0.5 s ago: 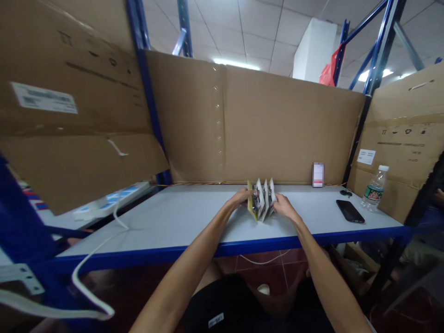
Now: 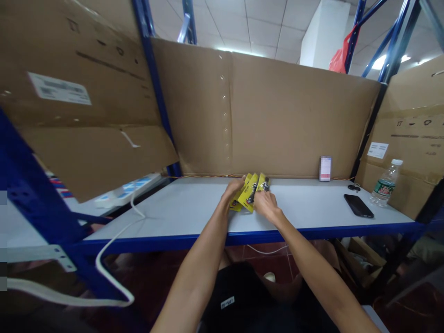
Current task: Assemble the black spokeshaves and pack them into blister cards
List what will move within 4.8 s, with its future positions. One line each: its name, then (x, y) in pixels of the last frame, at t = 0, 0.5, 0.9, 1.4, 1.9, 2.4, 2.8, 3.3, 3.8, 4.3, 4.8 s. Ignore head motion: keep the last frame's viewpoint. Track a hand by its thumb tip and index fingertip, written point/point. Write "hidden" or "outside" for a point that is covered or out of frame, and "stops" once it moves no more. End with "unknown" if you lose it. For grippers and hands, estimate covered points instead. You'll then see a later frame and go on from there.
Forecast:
yellow spokeshave blister pack: (244, 196) (231, 197) (211, 200) (217, 200) stops
bunch of yellow spokeshave blister packs: (250, 191) (244, 189) (240, 186) (235, 191) stops
printed spokeshave backing card: (262, 186) (257, 184) (251, 184) (293, 208) (297, 211) (276, 243) (264, 254) (236, 271) (234, 276) (237, 275) (225, 268)
black spokeshave: (264, 188) (258, 187) (253, 187) hidden hidden hidden hidden hidden hidden hidden hidden
right hand: (254, 202)/(255, 200) (245, 199)/(245, 198) (247, 202)/(244, 201) (299, 217)/(295, 220) (305, 224)/(302, 231) (287, 277)/(277, 289) (281, 298)/(276, 310) (278, 302)/(268, 324) (271, 317)/outside (273, 311)/(271, 326) (281, 286)/(293, 300)

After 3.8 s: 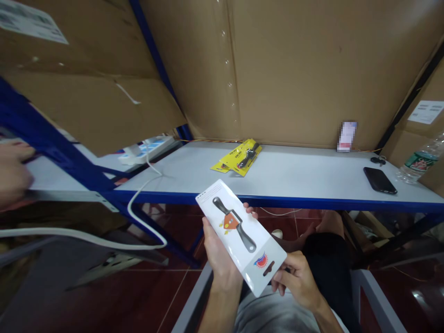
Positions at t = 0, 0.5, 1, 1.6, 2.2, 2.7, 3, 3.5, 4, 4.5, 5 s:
printed spokeshave backing card: (238, 233) (241, 232) (230, 225) (229, 224) (240, 227) (244, 237) (246, 234) (250, 247) (265, 250) (352, 208) (372, 207)
clear plastic blister shell: hidden hidden hidden hidden hidden (195, 207) (202, 198) (189, 211) (183, 219) (214, 225) (255, 233)
black spokeshave: hidden hidden hidden hidden hidden (196, 204) (201, 197) (190, 213) (181, 221) (207, 222) (248, 226)
left hand: (209, 215)/(240, 201) (212, 215)/(243, 202) (191, 230)/(234, 203) (188, 233)/(233, 204) (202, 219)/(239, 203) (187, 220)/(223, 197) (202, 219)/(233, 199) (177, 220)/(204, 205) (163, 223)/(188, 209) (184, 222)/(208, 202) (233, 217)/(250, 203)
right hand: (270, 272)/(270, 285) (272, 267)/(270, 276) (282, 248)/(293, 259) (281, 247)/(280, 251) (278, 247)/(289, 261) (279, 250)/(277, 263) (278, 249)/(273, 267) (291, 255)/(289, 272) (311, 253)/(313, 269) (376, 232)/(373, 234) (373, 229)/(372, 239)

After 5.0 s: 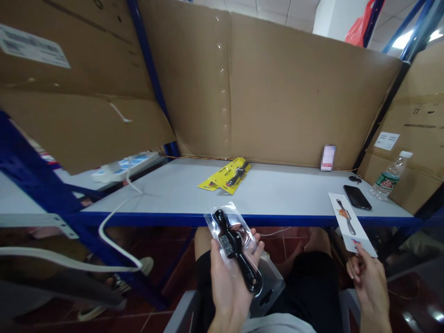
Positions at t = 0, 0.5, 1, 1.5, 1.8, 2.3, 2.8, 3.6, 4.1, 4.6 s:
printed spokeshave backing card: (350, 222) (351, 226) (350, 229) (346, 227) (343, 224) (298, 177) (298, 176) (325, 190) stops
clear plastic blister shell: (241, 254) (244, 255) (244, 255) (244, 255) (244, 255) (244, 255) (247, 255) (220, 249) (243, 251) (244, 242)
black spokeshave: (234, 248) (237, 248) (237, 248) (236, 248) (237, 248) (237, 248) (240, 247) (214, 241) (239, 245) (245, 241)
left hand: (219, 238)/(238, 223) (222, 237)/(242, 223) (222, 237)/(242, 224) (222, 236)/(242, 223) (222, 236)/(242, 224) (222, 236)/(242, 223) (228, 238)/(245, 224) (195, 238)/(218, 218) (225, 236)/(241, 222) (237, 238)/(254, 226)
right hand: (353, 243)/(354, 253) (369, 254)/(383, 270) (373, 260)/(389, 275) (369, 257)/(385, 272) (367, 252)/(372, 255) (352, 248)/(348, 243) (294, 188)/(295, 188) (326, 205)/(324, 201) (275, 264)/(265, 268) (249, 256)/(245, 234)

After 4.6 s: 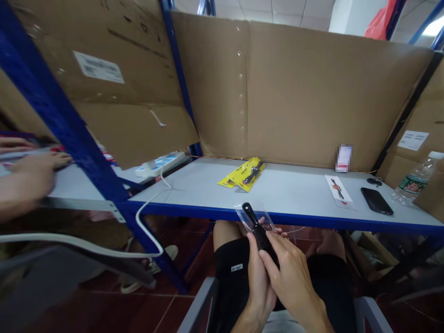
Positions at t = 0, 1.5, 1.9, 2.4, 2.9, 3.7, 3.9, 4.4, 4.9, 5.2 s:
clear plastic blister shell: (260, 237) (288, 245) (294, 252) (291, 254) (292, 172) (293, 173) (293, 173) (293, 173) hidden hidden
black spokeshave: (261, 236) (284, 231) (327, 249) (397, 278) (344, 246) (309, 243) (308, 247) (292, 198) (292, 175) (292, 177)
left hand: (253, 232)/(269, 223) (290, 234)/(281, 218) (288, 227)/(282, 211) (289, 240)/(294, 222) (294, 171)/(284, 167) (311, 249)/(312, 240) (311, 253)/(310, 242) (297, 204)/(295, 202) (299, 177)/(296, 177) (296, 181)/(296, 180)
right hand: (264, 250)/(260, 229) (290, 230)/(283, 224) (329, 234)/(319, 237) (396, 260)/(382, 253) (347, 228)/(332, 226) (312, 234)/(305, 234) (311, 237)/(303, 235) (314, 211)/(308, 217) (294, 175)/(293, 176) (296, 177)/(293, 179)

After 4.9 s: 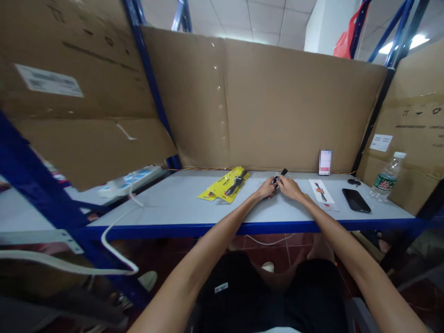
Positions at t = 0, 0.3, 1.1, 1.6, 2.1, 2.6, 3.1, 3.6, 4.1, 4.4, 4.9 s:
right hand: (279, 183)/(278, 184) (281, 184)/(279, 186) (283, 187)/(278, 186) (283, 187)/(278, 183) (283, 187)/(275, 183) (283, 187)/(278, 185) (284, 188)/(277, 185) (281, 187)/(279, 185) (283, 188)/(282, 186) (282, 185)/(282, 186) (290, 182)/(288, 174)

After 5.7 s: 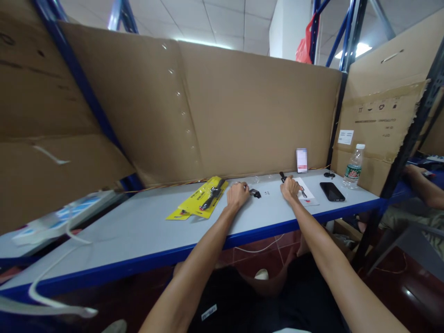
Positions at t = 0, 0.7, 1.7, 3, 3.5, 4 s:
left hand: (247, 186)/(248, 190) (245, 186)/(247, 188) (241, 186)/(244, 183) stops
right hand: (287, 184)/(289, 180) (276, 184)/(272, 182) (277, 183)/(274, 184) stops

